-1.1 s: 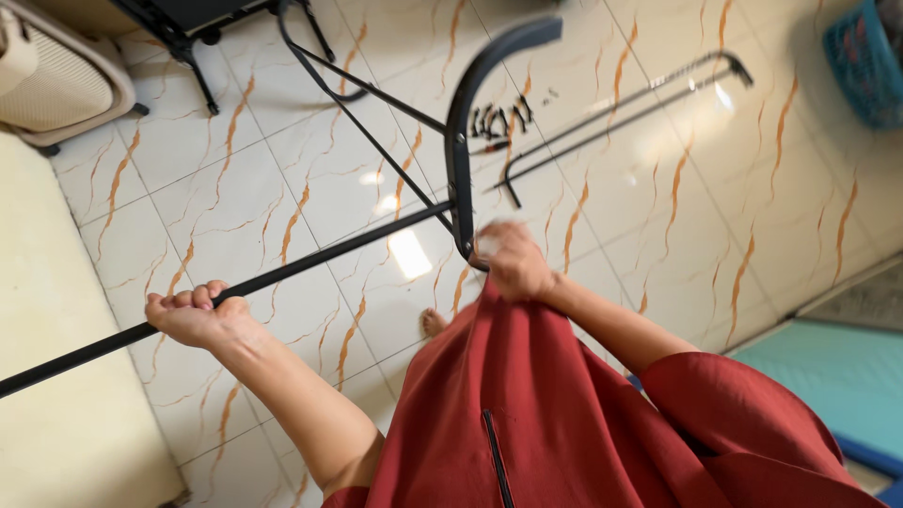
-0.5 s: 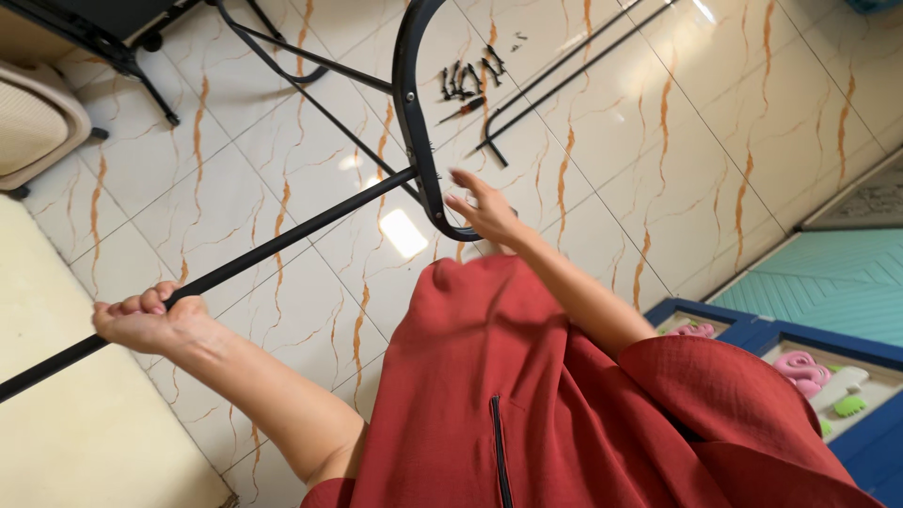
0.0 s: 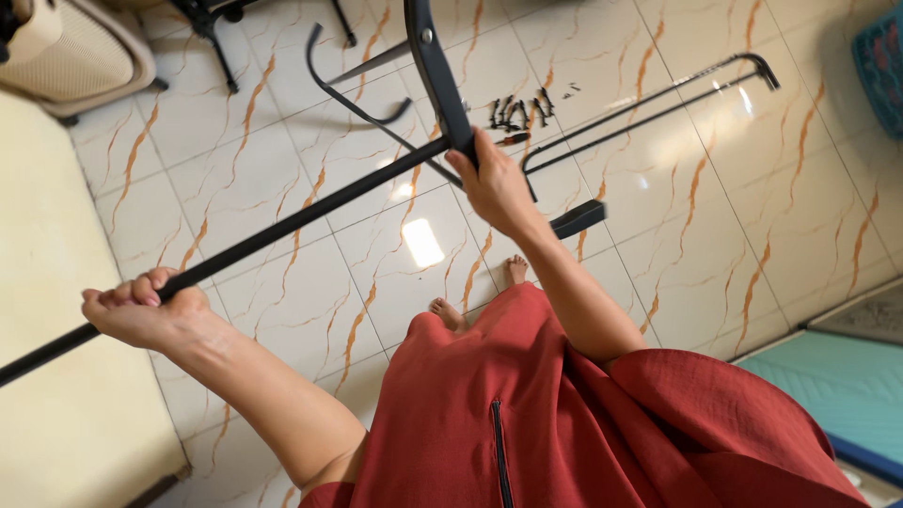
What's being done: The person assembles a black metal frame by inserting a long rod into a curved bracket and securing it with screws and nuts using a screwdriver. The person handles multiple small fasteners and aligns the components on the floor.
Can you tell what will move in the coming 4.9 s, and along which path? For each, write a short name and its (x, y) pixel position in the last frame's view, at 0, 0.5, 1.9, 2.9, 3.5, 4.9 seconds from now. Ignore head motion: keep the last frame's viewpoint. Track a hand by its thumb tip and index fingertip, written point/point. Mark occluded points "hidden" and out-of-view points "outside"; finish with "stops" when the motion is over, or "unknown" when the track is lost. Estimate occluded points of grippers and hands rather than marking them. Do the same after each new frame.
black metal frame with long rod and curved brackets: (456, 137) (354, 24) (320, 8) (383, 49) outside outside
left hand: (86, 296)/(120, 312) (28, 368)/(87, 362) (63, 274)/(123, 264) (133, 288)/(163, 280) (194, 186)/(168, 229) (147, 166)/(116, 220)
right hand: (450, 153)/(466, 140) (355, 39)/(385, 26) outside outside outside outside

